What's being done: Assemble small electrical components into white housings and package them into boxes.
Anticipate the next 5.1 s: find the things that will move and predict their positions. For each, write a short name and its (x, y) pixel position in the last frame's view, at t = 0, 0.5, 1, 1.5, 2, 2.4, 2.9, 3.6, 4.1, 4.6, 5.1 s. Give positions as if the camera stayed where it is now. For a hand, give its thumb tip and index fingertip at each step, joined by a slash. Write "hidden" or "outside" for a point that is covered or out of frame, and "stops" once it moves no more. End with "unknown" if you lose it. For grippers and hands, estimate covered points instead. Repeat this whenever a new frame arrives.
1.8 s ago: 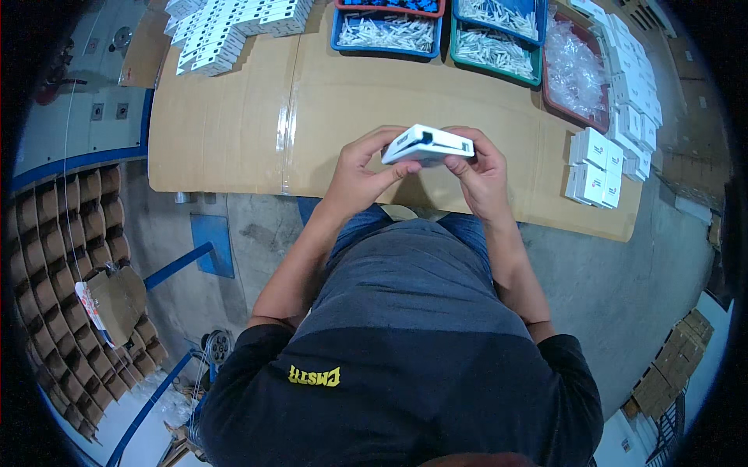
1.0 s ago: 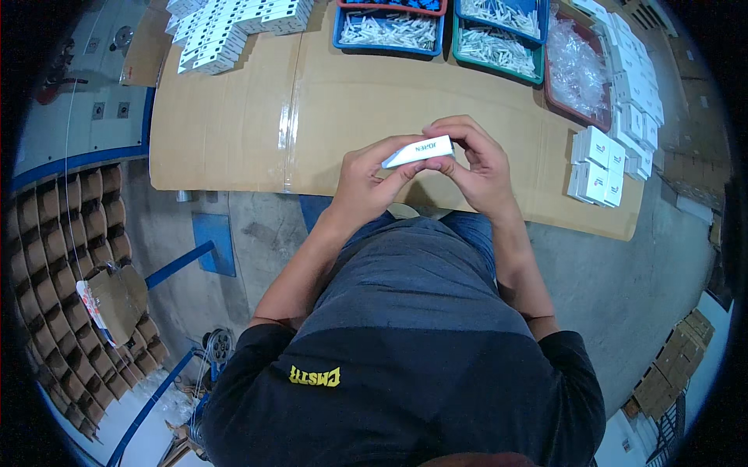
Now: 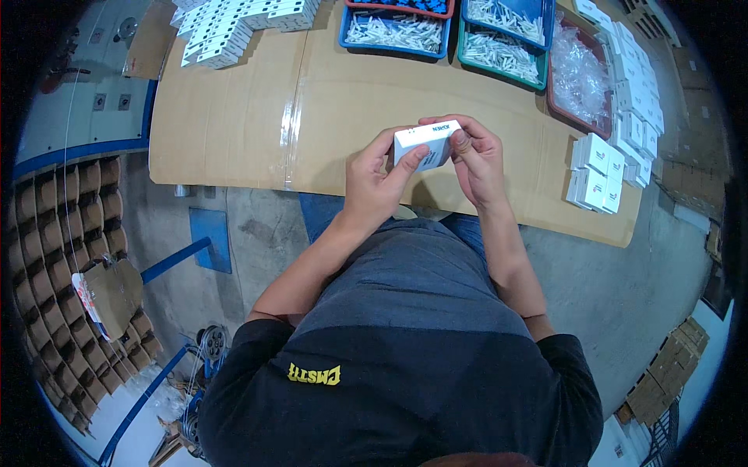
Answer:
white rectangular housing with printed logo: (425, 144) (433, 142) (446, 145) (438, 147) (428, 150) (441, 151) (437, 155) (427, 156) (427, 159) (431, 153) (436, 161)
left hand: (423, 150)/(419, 133) (430, 150)/(426, 126) (436, 156)/(434, 127) (439, 161)/(436, 134) (428, 163)/(428, 139) (444, 176)/(442, 136) (432, 173)/(439, 142) (417, 172)/(423, 145) (419, 176)/(424, 149) (430, 171)/(430, 139) (434, 177)/(436, 148)
right hand: (454, 133)/(436, 118) (457, 157)/(457, 133) (462, 154)/(462, 133) (457, 153)/(456, 135) (442, 159)/(438, 137) (479, 144)/(459, 123) (447, 167)/(448, 133) (443, 167)/(445, 148) (444, 174)/(438, 151) (456, 168)/(456, 138) (444, 174)/(450, 143)

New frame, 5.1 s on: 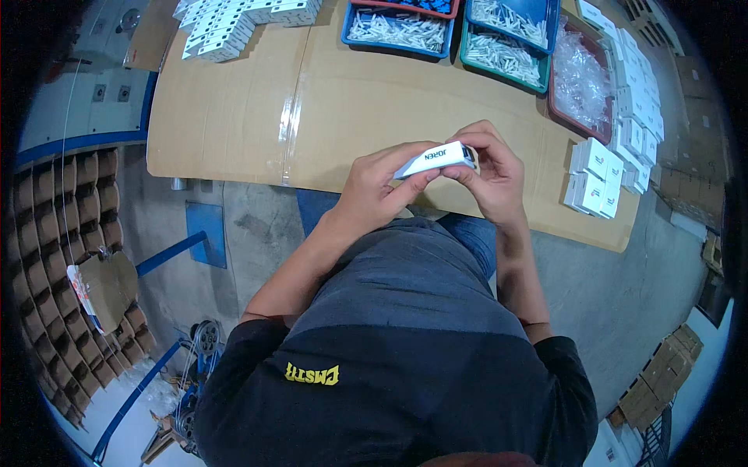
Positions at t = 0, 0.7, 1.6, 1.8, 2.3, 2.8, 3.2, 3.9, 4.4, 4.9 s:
white rectangular housing with printed logo: (435, 160) (429, 145) (445, 141) (408, 88) outside outside stops
left hand: (433, 176)/(436, 148) (404, 144)/(408, 124) (303, 107)/(297, 97) (271, 104)/(260, 94) (280, 107)/(266, 99) (283, 105)/(267, 100) (284, 104)/(269, 100) (285, 108)/(269, 103) (260, 97)/(261, 92) unknown
right hand: (443, 173)/(449, 143) (449, 162)/(450, 133) (441, 129)/(445, 123) (413, 84)/(417, 71) outside outside outside outside (406, 162)/(403, 156) (396, 140)/(394, 136)

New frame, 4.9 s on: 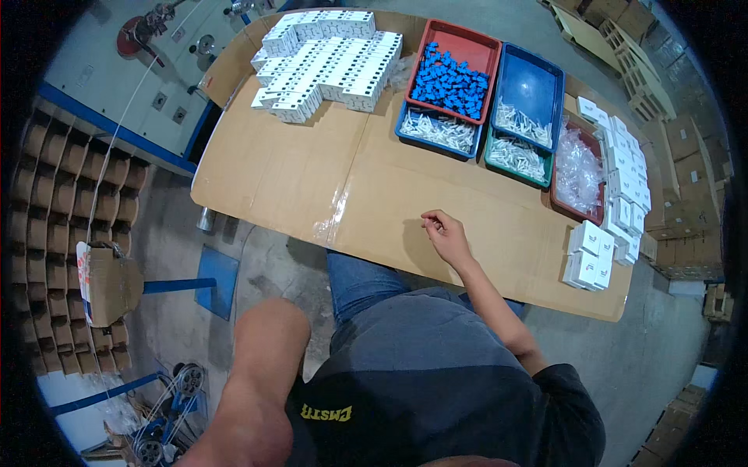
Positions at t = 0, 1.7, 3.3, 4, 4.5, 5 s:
right hand: (426, 222)/(425, 220) (439, 262)/(435, 258) (434, 262)/(429, 258) (444, 261)/(439, 257) (500, 268)/(497, 263) (549, 281)/(548, 275)

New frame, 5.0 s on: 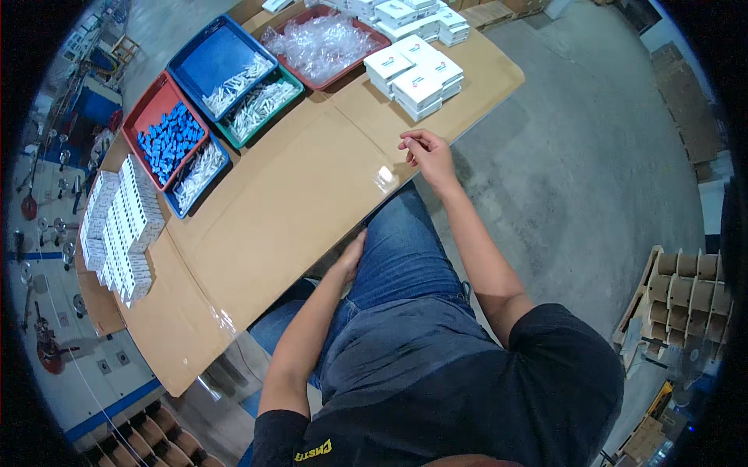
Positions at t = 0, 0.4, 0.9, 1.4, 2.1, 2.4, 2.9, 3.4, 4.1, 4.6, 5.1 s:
white housing base with internal components: (444, 76) (444, 76) (452, 73) (459, 65) (492, 104) (484, 103) (352, 169) (303, 217) (274, 243) stops
white square housing cover: (444, 71) (444, 71) (452, 68) (459, 61) (496, 105) (490, 104) (358, 165) (308, 212) (276, 237) stops
left hand: (363, 231)/(375, 240) (382, 242)/(360, 250) (380, 247)/(365, 256) (382, 267)/(370, 249) (412, 278)/(406, 246) (401, 300)/(394, 278) (342, 266)/(354, 287) (323, 265)/(321, 264) (244, 238)/(268, 211) (271, 226)/(299, 214) (278, 232)/(300, 217)
right hand: (406, 141)/(400, 138) (436, 117)/(432, 114) (456, 72)/(470, 77) (465, 67)/(476, 68) (509, 81)/(488, 81) (502, 75)/(481, 81) (345, 122)/(333, 142) (285, 178)/(283, 194) (287, 235)/(277, 205) (294, 262)/(277, 216) (297, 258)/(278, 222)

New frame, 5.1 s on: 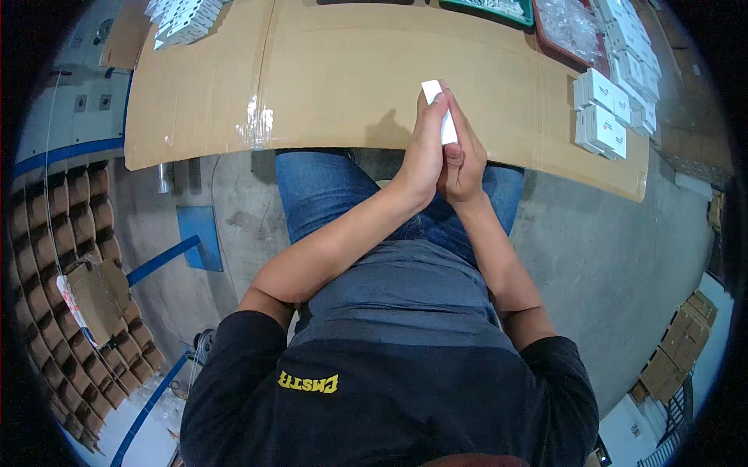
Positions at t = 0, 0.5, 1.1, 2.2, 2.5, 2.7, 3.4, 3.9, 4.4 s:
white housing base with internal components: (438, 112) (439, 115) (428, 116) (428, 127) (425, 127) (429, 125) (417, 110) (400, 111) (394, 121)
white square housing cover: (446, 111) (448, 114) (439, 115) (434, 126) (437, 125) (440, 122) (429, 113) (409, 109) (405, 119)
left hand: (433, 97)/(454, 106) (435, 104)/(447, 102) (434, 100)/(417, 69) (417, 106)/(447, 113) (419, 109)/(447, 117) (420, 108)/(446, 113) (428, 152)/(395, 71) (390, 99)/(387, 84) (383, 95)/(412, 106)
right hand: (452, 143)/(450, 92) (461, 145)/(449, 97) (479, 129)/(446, 88) (417, 150)/(427, 100) (433, 142)/(431, 100) (444, 140)/(435, 101) (416, 153)/(430, 95) (410, 161)/(425, 100) (400, 158)/(408, 109)

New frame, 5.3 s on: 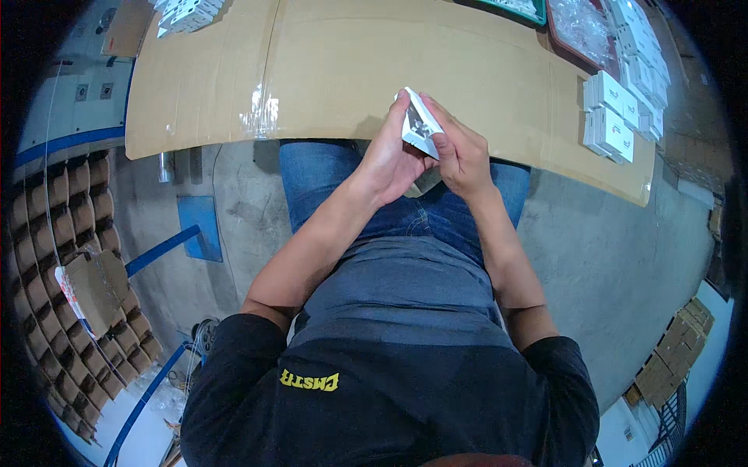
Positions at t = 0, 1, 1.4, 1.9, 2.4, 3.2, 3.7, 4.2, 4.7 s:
white housing base with internal components: (417, 128) (424, 128) (423, 124) (423, 123) (407, 71) (399, 68) (396, 74) stops
white square housing cover: (427, 116) (435, 127) (436, 123) (482, 105) (464, 83) (487, 83) stops
left hand: (403, 92)/(437, 106) (413, 100)/(440, 115) (411, 101)/(440, 108) (406, 98)/(435, 98) (403, 75)/(355, 50) (420, 93)/(375, 49) (417, 102)/(374, 55) stops
right hand: (430, 132)/(427, 101) (408, 155)/(428, 94) (420, 149)/(429, 95) (513, 104)/(488, 93) (475, 112)/(498, 94) (468, 105)/(484, 86) (535, 63)/(542, 55) outside outside

